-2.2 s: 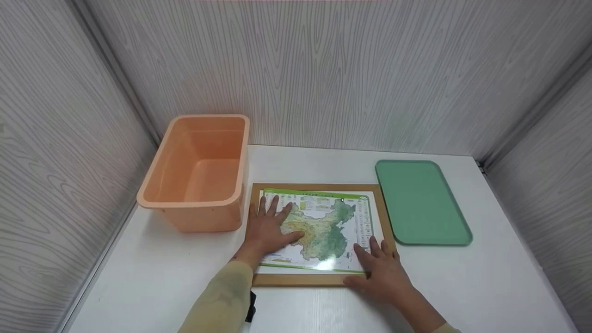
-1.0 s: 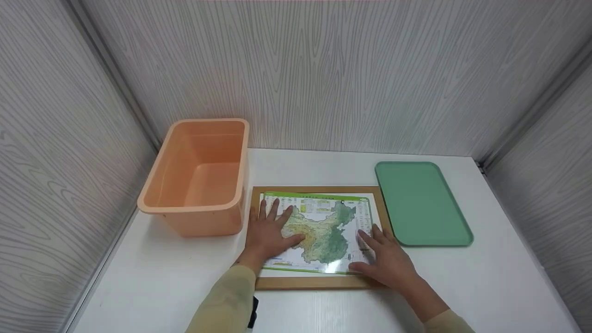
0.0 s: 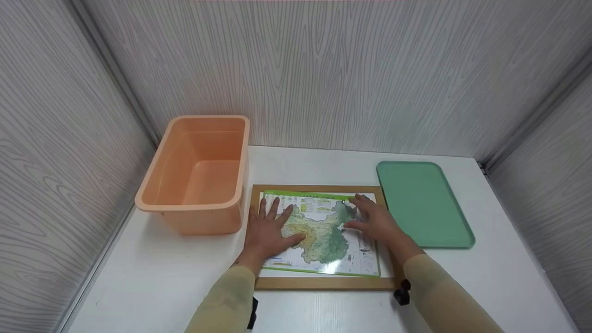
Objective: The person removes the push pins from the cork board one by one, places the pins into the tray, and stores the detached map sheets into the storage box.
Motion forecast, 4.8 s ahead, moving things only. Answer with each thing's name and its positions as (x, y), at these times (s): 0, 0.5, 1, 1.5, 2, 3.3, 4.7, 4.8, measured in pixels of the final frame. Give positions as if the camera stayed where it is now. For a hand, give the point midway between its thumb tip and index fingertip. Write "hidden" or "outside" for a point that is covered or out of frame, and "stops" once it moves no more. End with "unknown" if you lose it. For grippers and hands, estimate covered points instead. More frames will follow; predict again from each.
right hand: (342, 206) (342, 195) (339, 193) stops

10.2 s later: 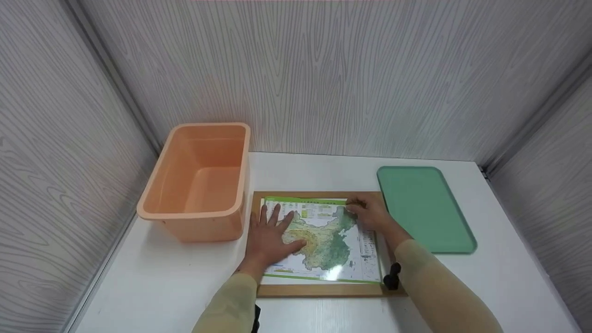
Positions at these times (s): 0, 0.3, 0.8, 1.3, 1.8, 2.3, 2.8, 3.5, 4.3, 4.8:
small metal push pin: (347, 205) (350, 205) (359, 206) (370, 203) (385, 200) (406, 196) (414, 199) (418, 199) (413, 204) (413, 204)
right hand: (343, 201) (346, 201) (354, 200) (366, 197) (380, 195) (401, 190) (409, 194) (413, 192) (408, 189) (391, 184)

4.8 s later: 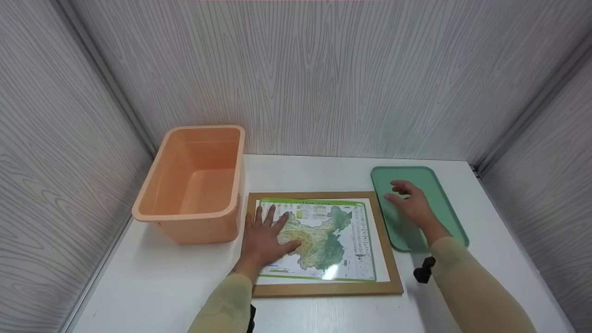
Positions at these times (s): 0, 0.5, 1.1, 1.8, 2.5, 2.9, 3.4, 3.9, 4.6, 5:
right hand: (384, 184) (361, 186) (352, 195) (350, 198) (351, 198) (351, 198) (350, 198) (351, 193) (352, 199) (353, 212)

